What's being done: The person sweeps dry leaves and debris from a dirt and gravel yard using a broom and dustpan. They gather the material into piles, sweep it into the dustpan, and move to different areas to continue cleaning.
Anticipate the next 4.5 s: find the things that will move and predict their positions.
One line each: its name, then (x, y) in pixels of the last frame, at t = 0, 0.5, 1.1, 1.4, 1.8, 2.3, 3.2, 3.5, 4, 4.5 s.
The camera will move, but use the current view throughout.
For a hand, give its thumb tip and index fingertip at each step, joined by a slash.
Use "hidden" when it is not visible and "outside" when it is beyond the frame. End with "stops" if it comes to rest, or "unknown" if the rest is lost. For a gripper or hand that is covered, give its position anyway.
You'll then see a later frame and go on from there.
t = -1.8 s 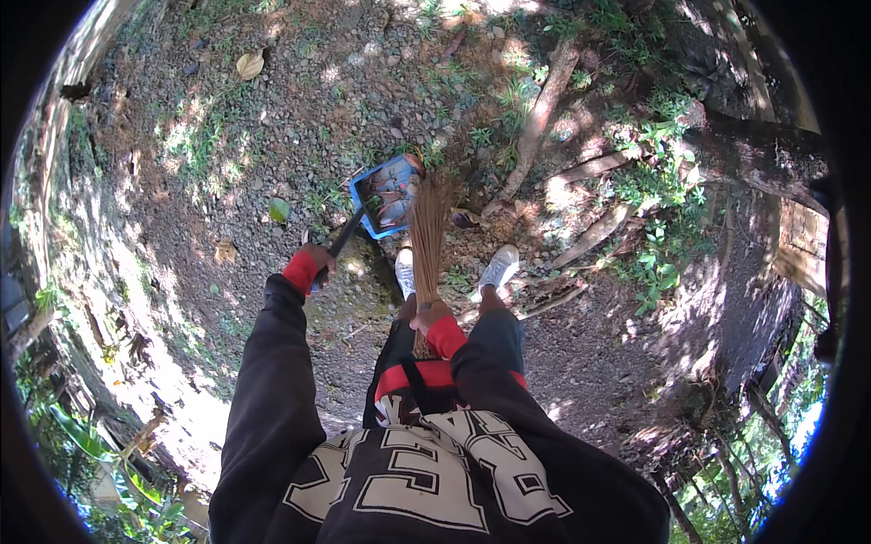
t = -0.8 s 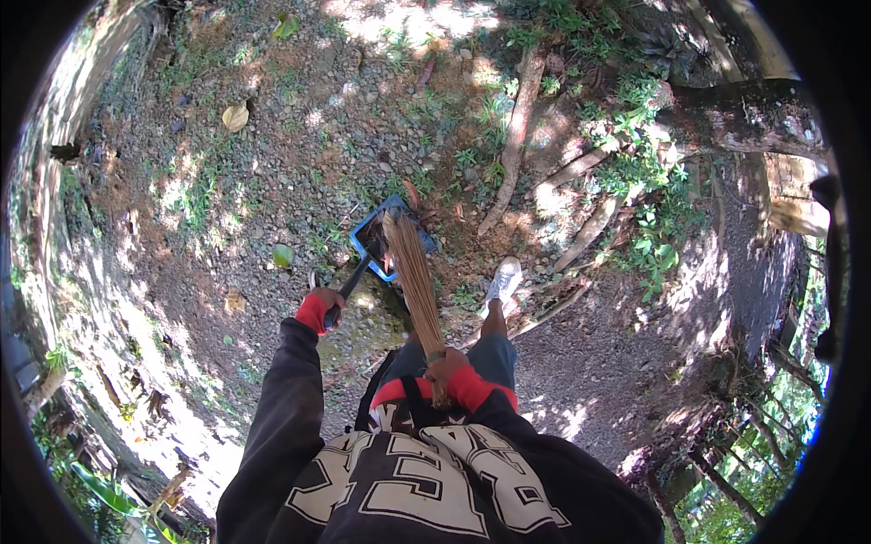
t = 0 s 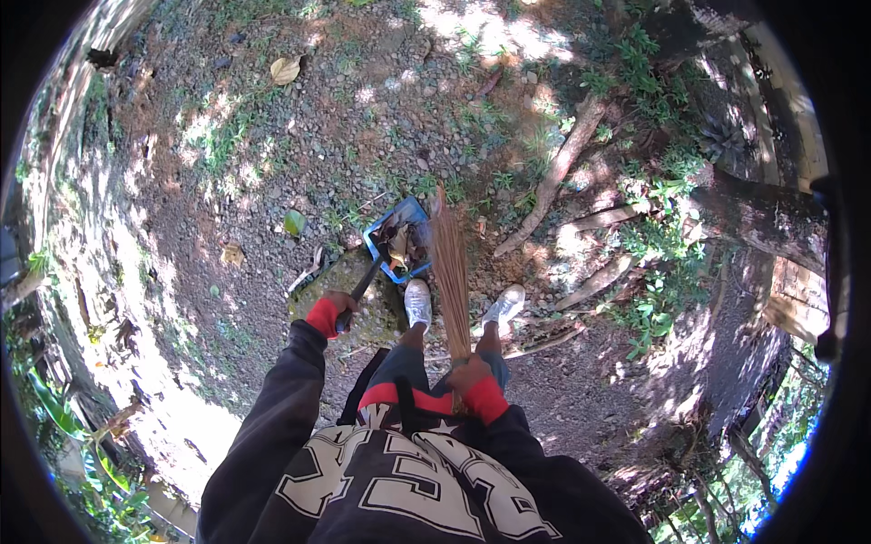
brown stick broom: (453, 292) (436, 282) (446, 228) (430, 266) (374, 229) (300, 158) (233, 184) (207, 227) (195, 281) (225, 282)
blue dustpan with long black handle: (400, 242) (394, 234) (394, 233) (387, 234) (311, 221) (223, 218) (149, 261) (151, 269) (163, 276) (184, 288)
left hand: (357, 306)/(355, 308) (364, 301)/(363, 303) (372, 302)/(369, 306) (369, 313)/(370, 308) (321, 334)/(324, 318) (238, 336)/(244, 323) (156, 347)/(159, 340) (151, 344)/(154, 338) (144, 337)/(150, 330) (165, 335)/(167, 333)
right hand: (449, 373)/(458, 357) (451, 358)/(463, 346) (463, 294)/(471, 284) (464, 335)/(474, 320) (449, 315)/(454, 286) (341, 216)/(351, 198) (236, 242)/(254, 229) (209, 282)/(226, 275) (200, 324)/(211, 315) (221, 327)/(229, 322)

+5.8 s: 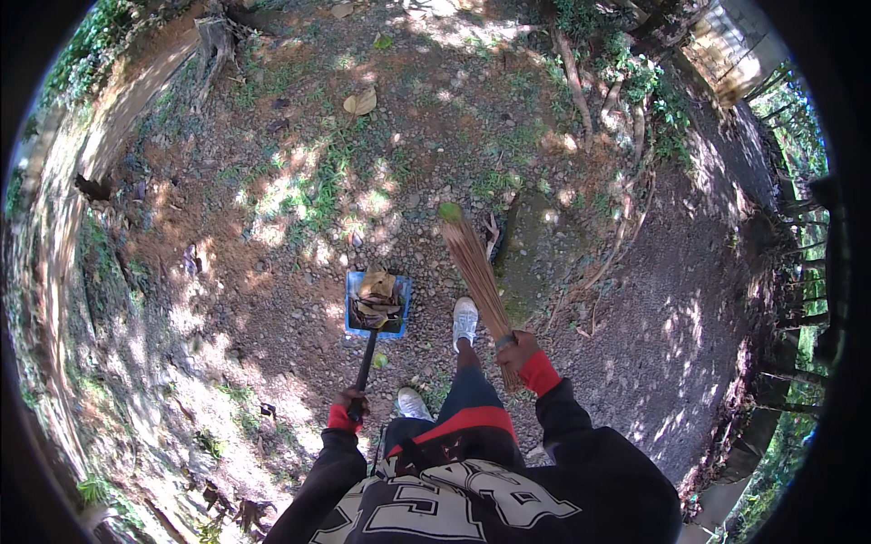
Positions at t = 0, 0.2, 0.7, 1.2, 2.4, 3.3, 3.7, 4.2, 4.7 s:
brown stick broom: (479, 283) (528, 241) (449, 258) (479, 244) (497, 245) (493, 257) (442, 272) (426, 291) (423, 290)
blue dustpan with long black handle: (377, 305) (373, 288) (383, 281) (383, 280) (384, 284) (382, 287) (378, 287) (368, 295) (372, 301)
crumpled tan dry leaf: (377, 284) (372, 271) (380, 263) (379, 262) (383, 266) (380, 268) (376, 267) hidden hidden
left hand: (360, 391)/(359, 390) (361, 370)/(362, 370) (372, 387)/(370, 388) (371, 380)/(364, 383) (359, 376)/(355, 381) (374, 389)/(364, 390) (381, 371)/(376, 371) (379, 379)/(372, 380) (354, 381)/(352, 386)
right hand: (498, 357)/(505, 342) (522, 290)/(528, 284) (475, 317)/(481, 299) (513, 298)/(514, 292) (538, 298)/(537, 289) (533, 304)/(534, 295) (501, 314)/(497, 301) (478, 327)/(479, 319) (476, 330)/(479, 319)

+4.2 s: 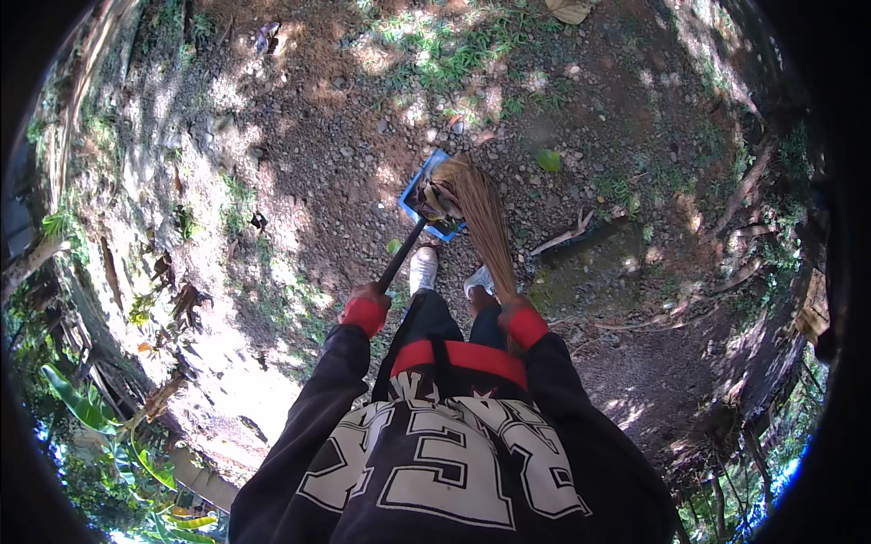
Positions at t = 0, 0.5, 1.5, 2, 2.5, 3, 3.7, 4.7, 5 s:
brown stick broom: (489, 242) (490, 250) (533, 299) (555, 299) (575, 289) (607, 248) (677, 143) (740, 84) (755, 55)
blue dustpan with long black handle: (433, 199) (432, 206) (442, 166) (448, 169) (435, 167) (435, 167) (435, 167) hidden hidden
left hand: (386, 296)/(379, 289) (361, 282)/(356, 281) (434, 112)/(442, 93) (419, 121)/(433, 81) (439, 249)/(435, 249) (500, 191)/(493, 191) (535, 164)/(529, 157) (651, 63)/(644, 64) (668, 32)/(661, 33)
right hand: (504, 316)/(510, 306) (502, 328)/(512, 316) (498, 383)/(519, 371) (532, 379)/(547, 367) (550, 378)/(567, 366) (579, 329)/(593, 321) (685, 217)/(685, 225) (756, 131)/(753, 141) (777, 88)/(773, 100)

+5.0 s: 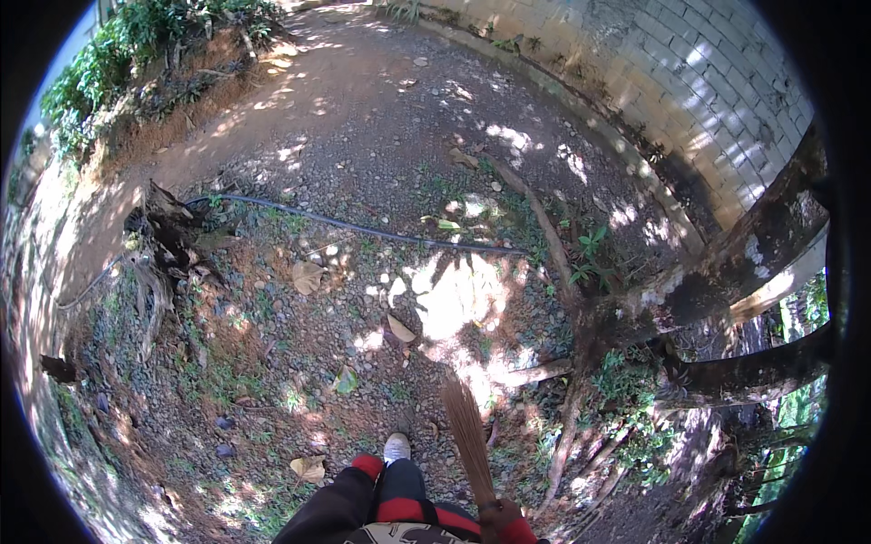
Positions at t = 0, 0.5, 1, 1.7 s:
brown stick broom: (471, 446) (515, 307) (525, 247) (534, 135)
left hand: (381, 466)/(377, 467) (463, 393)/(469, 406) (465, 296)/(473, 309) (561, 145)/(567, 150)
right hand: (476, 520)/(489, 509) (536, 393)/(540, 388) (545, 299)/(542, 291) (557, 159)/(556, 162)

